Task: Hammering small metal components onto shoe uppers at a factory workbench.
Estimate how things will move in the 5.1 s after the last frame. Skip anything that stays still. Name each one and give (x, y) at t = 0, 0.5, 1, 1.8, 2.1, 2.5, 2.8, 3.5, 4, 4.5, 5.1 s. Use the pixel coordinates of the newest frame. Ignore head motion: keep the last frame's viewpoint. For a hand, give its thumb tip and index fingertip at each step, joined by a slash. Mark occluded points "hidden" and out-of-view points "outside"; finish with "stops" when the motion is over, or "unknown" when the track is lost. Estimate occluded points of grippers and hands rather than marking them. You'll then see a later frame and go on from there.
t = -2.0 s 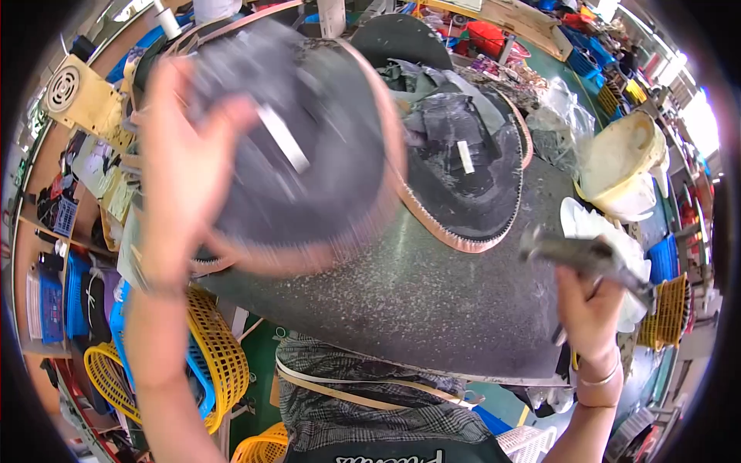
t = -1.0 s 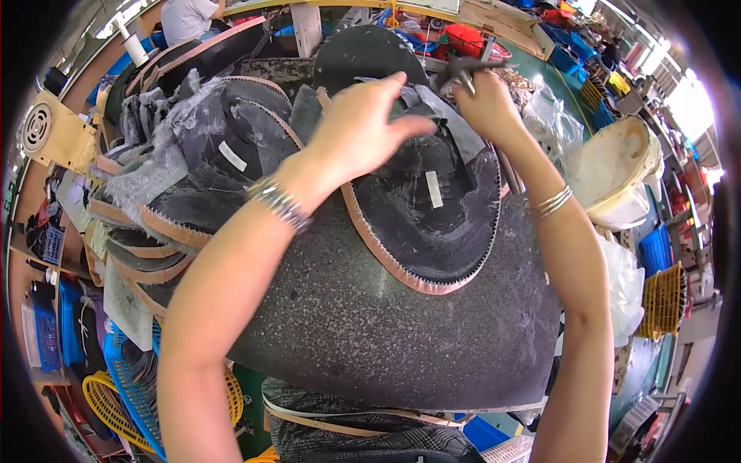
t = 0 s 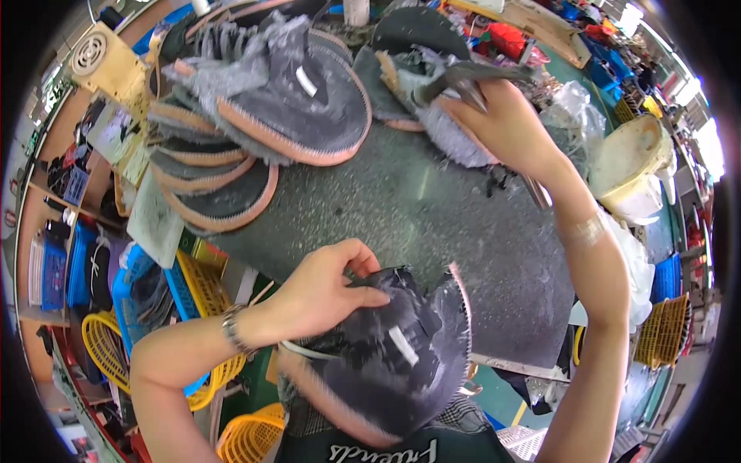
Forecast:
metal hammer: (469, 86) (446, 328) (465, 283) (449, 236) (450, 246) (494, 275) (462, 328) (446, 334) (469, 293) (459, 294) (458, 287)
black fur-lined shoe upper with tan trim: (388, 353) (386, 367) (389, 365) (397, 366) (401, 366) (391, 358) (390, 358) (388, 363) (393, 366) (397, 372) (398, 373)
left hand: (381, 298)/(370, 273) (364, 304)/(337, 287) (375, 275)/(382, 270) (391, 290)/(400, 278) (392, 295)/(402, 282) (383, 272)/(389, 262) (390, 272)/(399, 258) (385, 277)/(394, 260) (379, 278)/(378, 266) (379, 288)/(388, 261) (382, 287)/(389, 269)
right hand: (454, 102)/(454, 86) (441, 329)/(447, 309) (436, 301)/(446, 282) (414, 277)/(418, 269) (420, 284)/(419, 263) (451, 304)/(462, 285) (456, 334)/(466, 319) (461, 335)/(446, 301) (467, 313)/(455, 265) (456, 298)/(462, 282) (459, 294)/(462, 273)

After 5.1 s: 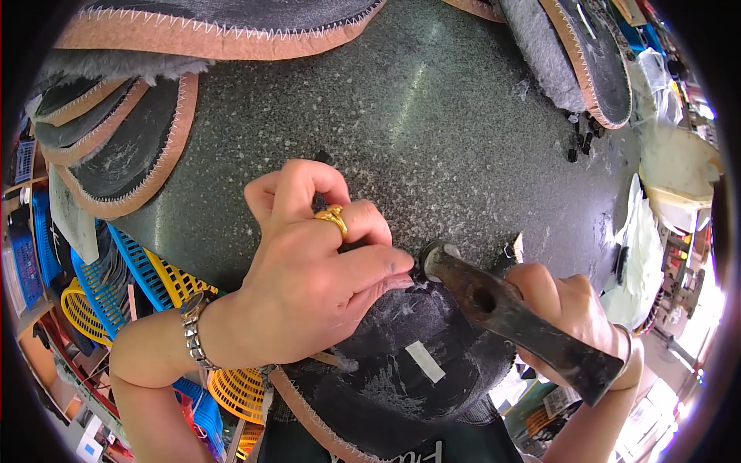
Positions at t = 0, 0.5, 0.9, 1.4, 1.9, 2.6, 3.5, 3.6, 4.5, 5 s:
metal hammer: (507, 315) (496, 317) (500, 307) (500, 314) (484, 332) (485, 317) (567, 253) (573, 284) (497, 302) (500, 286)
black fur-lined shoe upper with tan trim: (399, 368) (399, 369) (394, 367) (403, 375) (402, 384) (397, 382) (406, 348) (400, 345) (386, 355) (381, 356)
left hand: (388, 285)/(404, 270) (379, 284)/(395, 274) (375, 287)/(389, 268) (380, 300)/(394, 275) (376, 308)/(391, 288) (361, 322)/(368, 304) (357, 267)/(377, 260) (359, 281)/(376, 264) (354, 300)/(363, 267) (334, 290)/(319, 263)
right hand: (505, 320)/(519, 298) (497, 317)/(512, 297) (491, 311)/(505, 295) (484, 321)/(502, 301) (499, 318)/(509, 309) (481, 322)/(492, 304) (516, 292)/(532, 239) (534, 274)/(577, 212) (480, 311)/(494, 286) (495, 296)/(483, 280)

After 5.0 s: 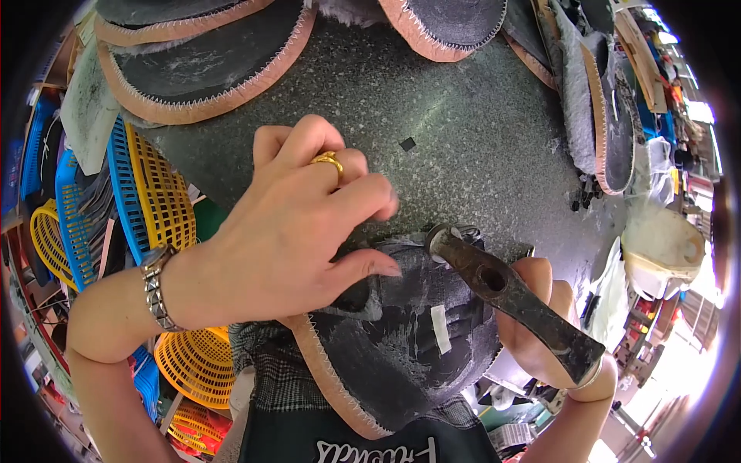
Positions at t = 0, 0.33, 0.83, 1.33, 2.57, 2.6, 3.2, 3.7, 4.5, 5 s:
metal hammer: (509, 295) (510, 295) (517, 303) (504, 291) (503, 277) (503, 277) (492, 284) (495, 282) (670, 235) (640, 44)
black fur-lined shoe upper with tan trim: (408, 336) (408, 335) (416, 343) (412, 337) (432, 338) (432, 338) (439, 338) (437, 332) outside outside
black fur-lined shoe upper with tan trim: (602, 110) (602, 110) (602, 110) (602, 110) (602, 110) (602, 110) (602, 110) (602, 110) (602, 110) (581, 105)
left hand: (371, 266)/(373, 234) (374, 258)/(405, 235) (360, 264)/(394, 251) (363, 271)/(384, 242) (389, 278)/(390, 246) (390, 279)/(390, 249) (386, 276)/(394, 265) (402, 317)/(394, 294) unknown
right hand: (501, 305)/(498, 286) (501, 302)/(503, 290) (508, 293)/(518, 283) (504, 302)/(500, 283) (490, 283)/(493, 275) (489, 283)/(492, 276) (488, 277)/(498, 256) (501, 272)/(508, 254) (659, 218)/(655, 229) (624, 35)/(630, 33)

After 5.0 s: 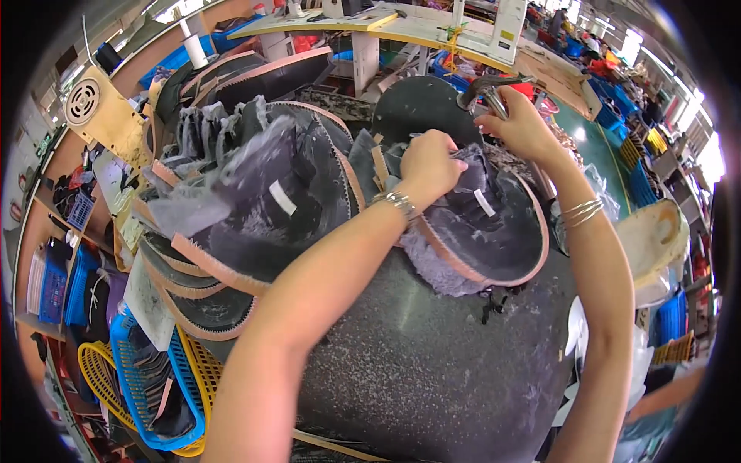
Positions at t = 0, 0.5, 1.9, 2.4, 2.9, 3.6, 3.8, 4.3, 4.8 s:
metal hammer: (500, 106) hidden (412, 450) (418, 420) (421, 417) (415, 417) (416, 420) (423, 403) (404, 412)
black fur-lined shoe upper with tan trim: (477, 220) (405, 250) (350, 453) (351, 458) (354, 459) stops
left hand: (460, 168)/(442, 154) (302, 153)/(337, 117) (348, 394)/(351, 390) (345, 397)/(343, 385) (336, 396)/(348, 391) (339, 398)/(347, 391) (335, 397)/(346, 395) (334, 405)/(342, 392) (323, 407)/(334, 397)
right hand: (482, 117)/(489, 105) (434, 177)/(430, 157) (417, 449)/(414, 427) (411, 417)/(420, 408) (415, 426)/(417, 406) (415, 417)/(417, 402) (413, 418)/(418, 405) (415, 409)/(413, 390) (391, 414)/(406, 400)

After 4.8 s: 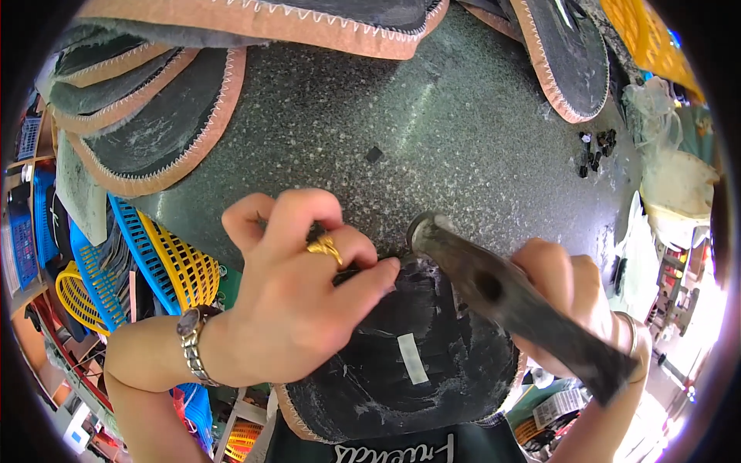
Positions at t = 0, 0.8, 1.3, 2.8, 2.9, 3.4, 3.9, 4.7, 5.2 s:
metal hammer: (509, 301) (523, 312) (519, 303) (483, 296) (499, 293) (490, 273) (478, 291) (556, 295) (676, 150)
black fur-lined shoe upper with tan trim: (403, 361) (410, 353) (408, 348) (406, 348) (413, 352) (419, 349) (426, 351) (422, 350) outside
left hand: (358, 287)/(385, 271) (380, 249)/(405, 239) (351, 271)/(378, 252) (345, 272)/(350, 247) (350, 273)/(359, 252) (367, 287)/(352, 251) (363, 278)/(367, 265) (425, 329)/(422, 273) outside
right hand: (483, 302)/(517, 282) (530, 310)/(525, 294) (504, 303)/(519, 280) (473, 279)/(494, 270) (479, 285)/(507, 272) (467, 275)/(465, 247) (477, 275)/(471, 250) (544, 313)/(560, 302) (663, 124)/(661, 137)

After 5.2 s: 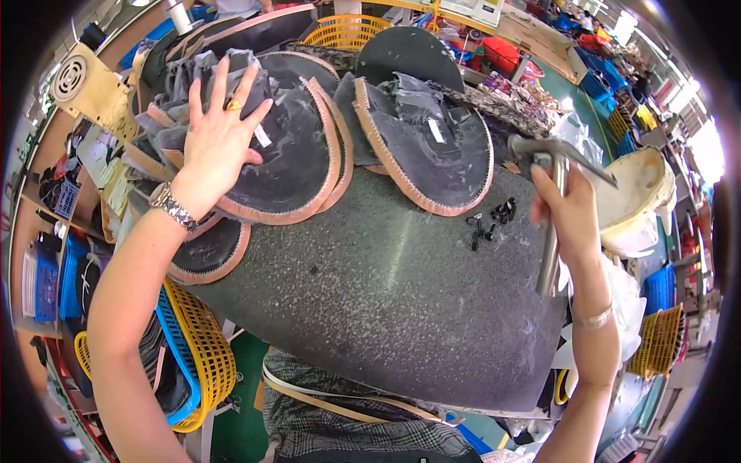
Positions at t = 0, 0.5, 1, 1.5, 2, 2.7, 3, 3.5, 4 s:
metal hammer: (558, 179) (458, 99) (455, 108) (499, 54) (413, 394) (420, 384) (413, 345) (412, 359) (406, 360)
black fur-lined shoe upper with tan trim: (431, 145) (443, 151) (403, 211) (402, 404) (367, 412) (363, 400) stops
left hand: (255, 152)/(274, 100) (431, 127)/(398, 93) (392, 187)/(441, 160) (337, 364)/(355, 275) (339, 368)/(316, 352) (339, 340)/(339, 329) (330, 347)/(335, 332) (336, 349)/(339, 327) (334, 345)/(341, 334)
right hand: (533, 170)/(542, 180) (433, 87)/(452, 83) (421, 101)/(438, 97) (460, 38)/(476, 49) (421, 400)/(417, 378) (426, 382)/(422, 366) (404, 339)/(409, 317) (409, 361)/(412, 345) (409, 353)/(410, 341)

